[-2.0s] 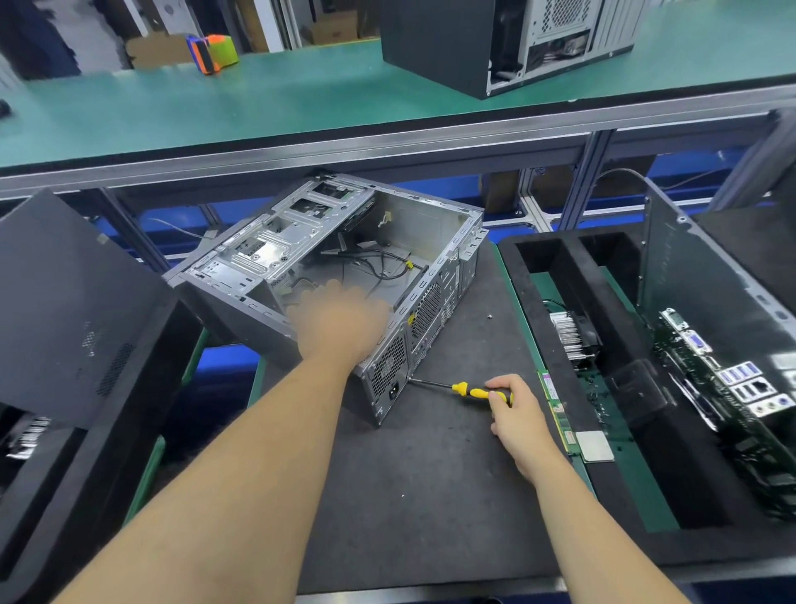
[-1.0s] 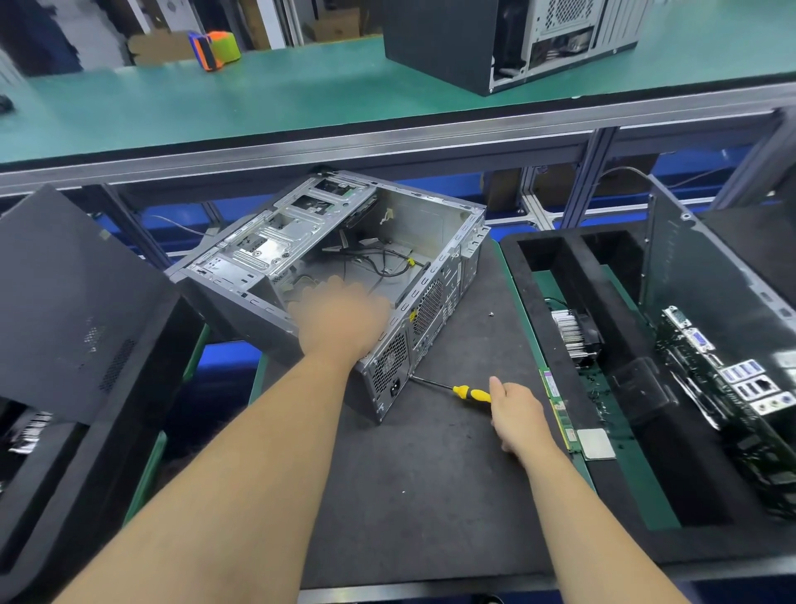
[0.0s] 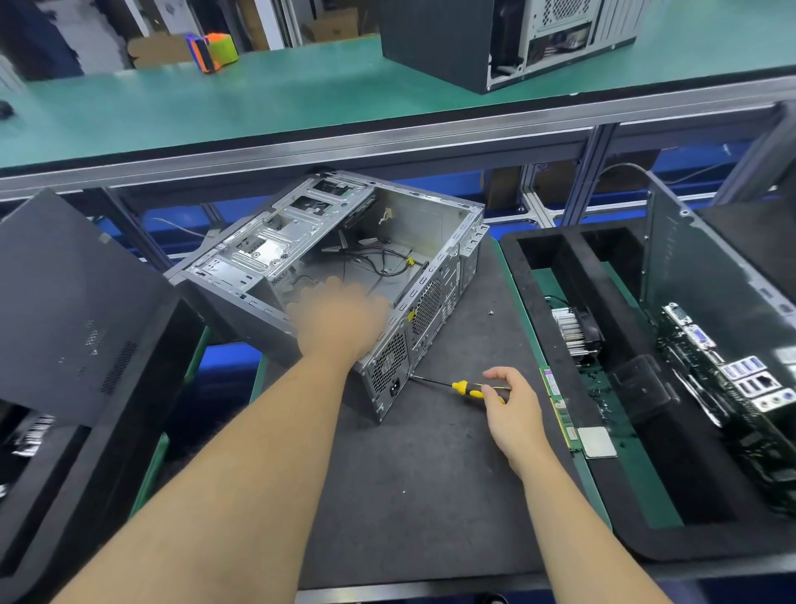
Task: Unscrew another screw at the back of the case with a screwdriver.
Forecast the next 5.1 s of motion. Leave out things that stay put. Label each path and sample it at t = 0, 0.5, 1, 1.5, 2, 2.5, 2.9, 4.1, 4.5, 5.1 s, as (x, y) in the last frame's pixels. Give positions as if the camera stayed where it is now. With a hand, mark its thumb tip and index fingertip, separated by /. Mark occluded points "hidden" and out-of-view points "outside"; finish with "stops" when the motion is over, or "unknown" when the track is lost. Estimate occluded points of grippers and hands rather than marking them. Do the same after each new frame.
yellow and black screwdriver: (465, 387) (464, 386) (465, 388) (464, 386) (481, 392) (466, 391) (465, 389) stops
left hand: (372, 297)/(356, 303) (372, 297)/(355, 303) (371, 299)/(356, 305) (373, 295)/(361, 303) (467, 367)/(464, 360) (418, 406)/(433, 404) (418, 404)/(431, 400) (415, 387)/(418, 392) unknown
right hand: (488, 389)/(482, 379) (493, 378)/(484, 390) (494, 370)/(484, 388) (487, 395)/(486, 375) (485, 391)/(482, 383) (491, 382)/(481, 391) (478, 379)/(481, 379) (488, 392)/(485, 376) (486, 374)/(484, 381) (481, 383)/(486, 380)

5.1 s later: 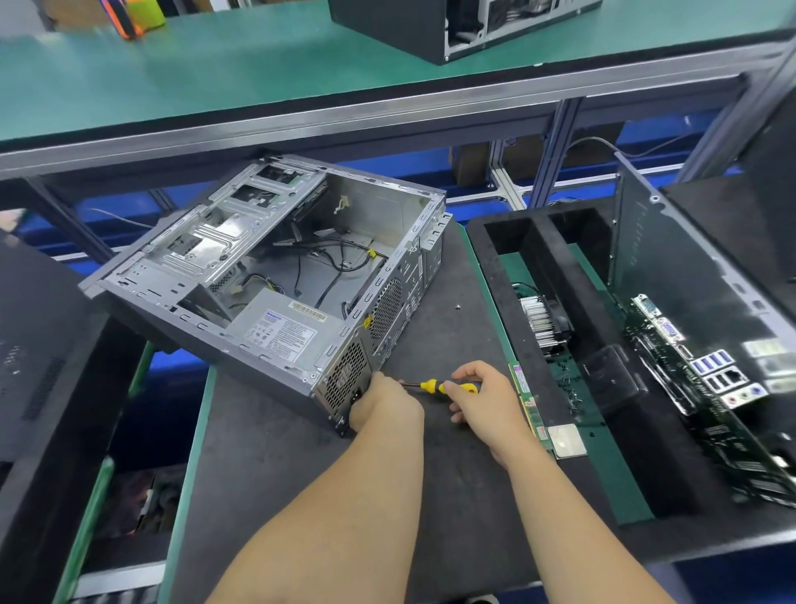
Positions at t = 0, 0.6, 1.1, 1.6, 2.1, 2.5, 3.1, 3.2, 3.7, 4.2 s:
yellow and black screwdriver: (434, 386) (432, 395) (433, 396) (432, 394) (432, 394) (432, 386) (514, 358) (513, 364) (445, 373) (456, 393)
left hand: (380, 381)/(390, 381) (377, 409)/(395, 422) (394, 440)/(406, 453) (392, 437)/(405, 450) (388, 394)/(394, 394) unknown
right hand: (448, 385)/(453, 382) (451, 405)/(447, 395) (452, 390)/(449, 396) (457, 381)/(451, 397) (460, 380)/(452, 397) (449, 391)/(446, 381) (535, 369)/(534, 365) (534, 374)/(532, 371) (456, 383)/(452, 381) (466, 399)/(464, 403)

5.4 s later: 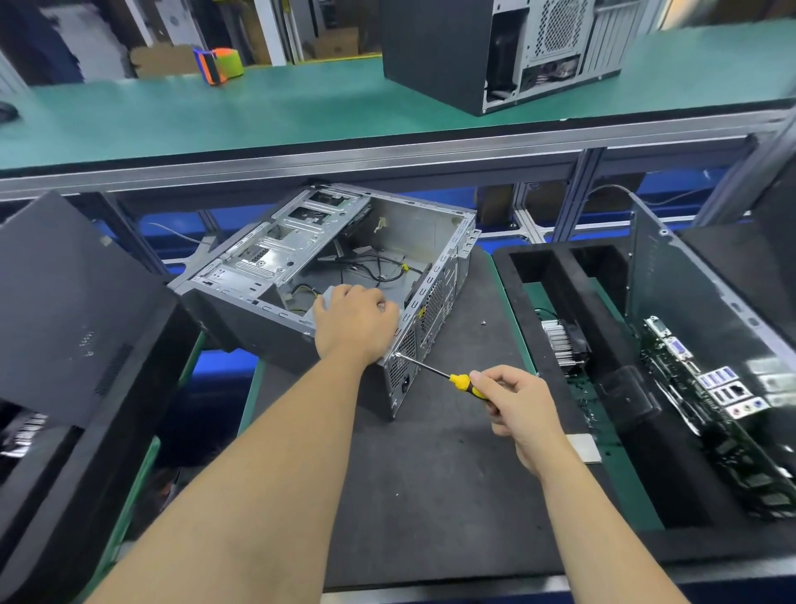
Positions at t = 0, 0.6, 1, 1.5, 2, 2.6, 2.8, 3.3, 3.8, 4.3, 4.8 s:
right hand: (468, 376)/(474, 392) (469, 381)/(474, 396) (467, 379)/(470, 389) (466, 377)/(465, 384) (474, 357)/(470, 401) (482, 363)/(498, 396) (499, 373)/(489, 374) (509, 361)/(491, 381) (518, 360)/(492, 386) (492, 379)/(488, 368) (484, 378)/(488, 361)

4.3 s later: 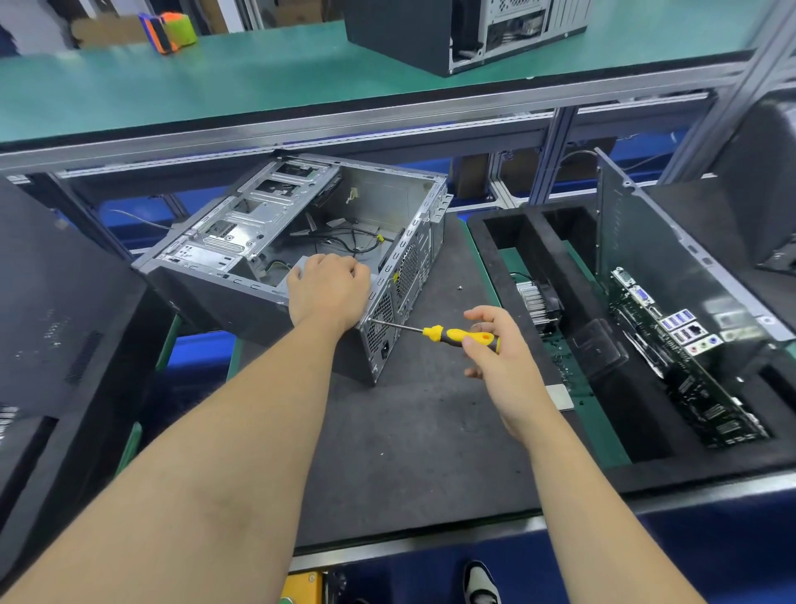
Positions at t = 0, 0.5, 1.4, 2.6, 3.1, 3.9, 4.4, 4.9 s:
left hand: (349, 266)/(354, 289) (348, 264)/(351, 290) (342, 262)/(347, 286) (387, 320)/(394, 316) (381, 326)/(390, 318) (381, 315)/(385, 315) (387, 321)/(391, 317) (382, 324)/(390, 315)
right hand: (467, 334)/(461, 322) (458, 333)/(461, 314) (478, 301)/(465, 331) (455, 335)/(459, 322) (460, 345)/(465, 319) (481, 326)/(469, 345) (475, 347)/(472, 328) (481, 341)/(480, 327)

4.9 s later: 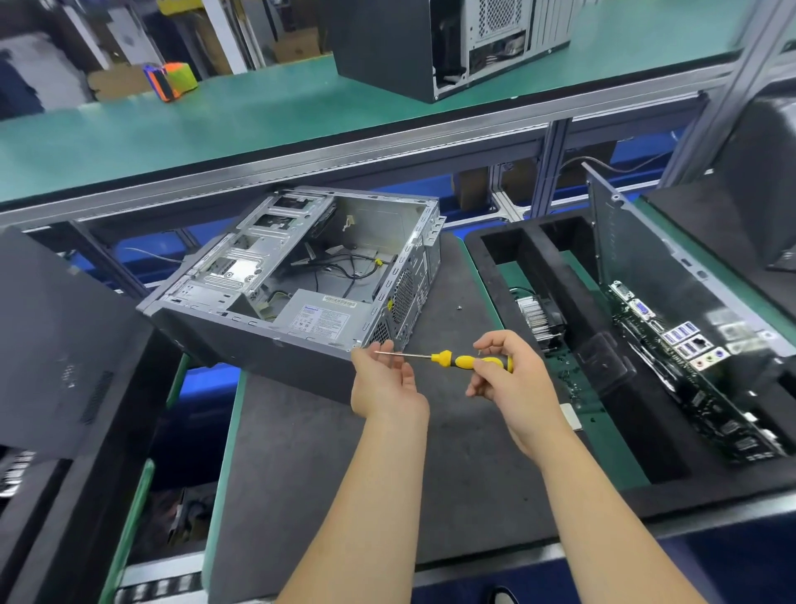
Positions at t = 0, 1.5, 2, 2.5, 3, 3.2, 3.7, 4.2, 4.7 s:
yellow and black screwdriver: (445, 359) (437, 366) (436, 364) (433, 367) (436, 359) (434, 364) (435, 362) (545, 345) (500, 358)
left hand: (376, 354)/(385, 344) (372, 357)/(383, 350) (379, 356)/(384, 350) (390, 351)/(395, 349) (378, 350)/(385, 350) (376, 346)/(382, 346) (382, 350)/(387, 351) (454, 340)/(461, 345) (441, 289)/(444, 279)
right hand: (477, 366)/(474, 353) (468, 378)/(463, 364) (467, 362)/(464, 368) (466, 356)/(457, 364) (466, 361)/(463, 360) (454, 363)/(456, 359) (460, 376)/(460, 365) (562, 355)/(565, 352) (524, 360)/(513, 361)

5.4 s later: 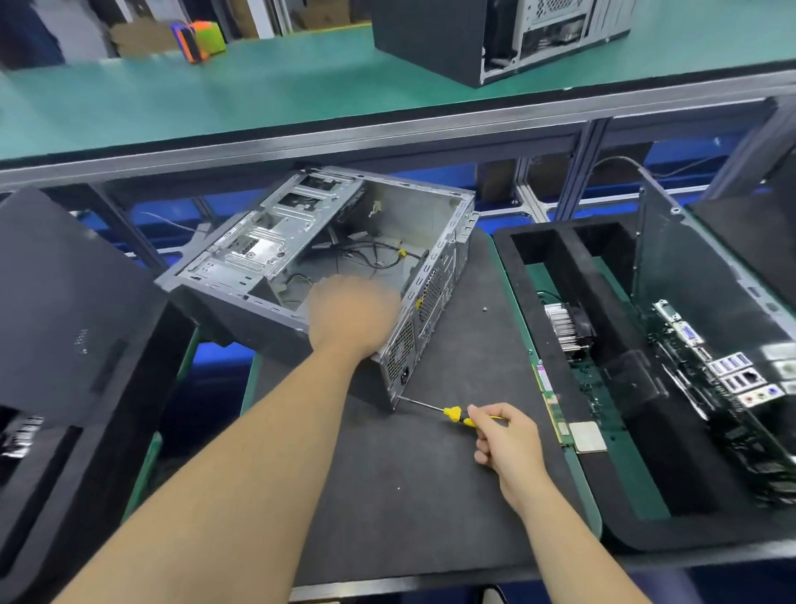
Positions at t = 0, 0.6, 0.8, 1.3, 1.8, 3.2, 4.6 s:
yellow and black screwdriver: (455, 413) (456, 416) (456, 415) (456, 415) (448, 431) (449, 410) (448, 412)
right hand: (467, 412)/(474, 423) (468, 414)/(473, 425) (468, 414)/(473, 424) (493, 400)/(487, 430) (474, 438)/(472, 463) (478, 405)/(480, 419) (471, 416)/(467, 415)

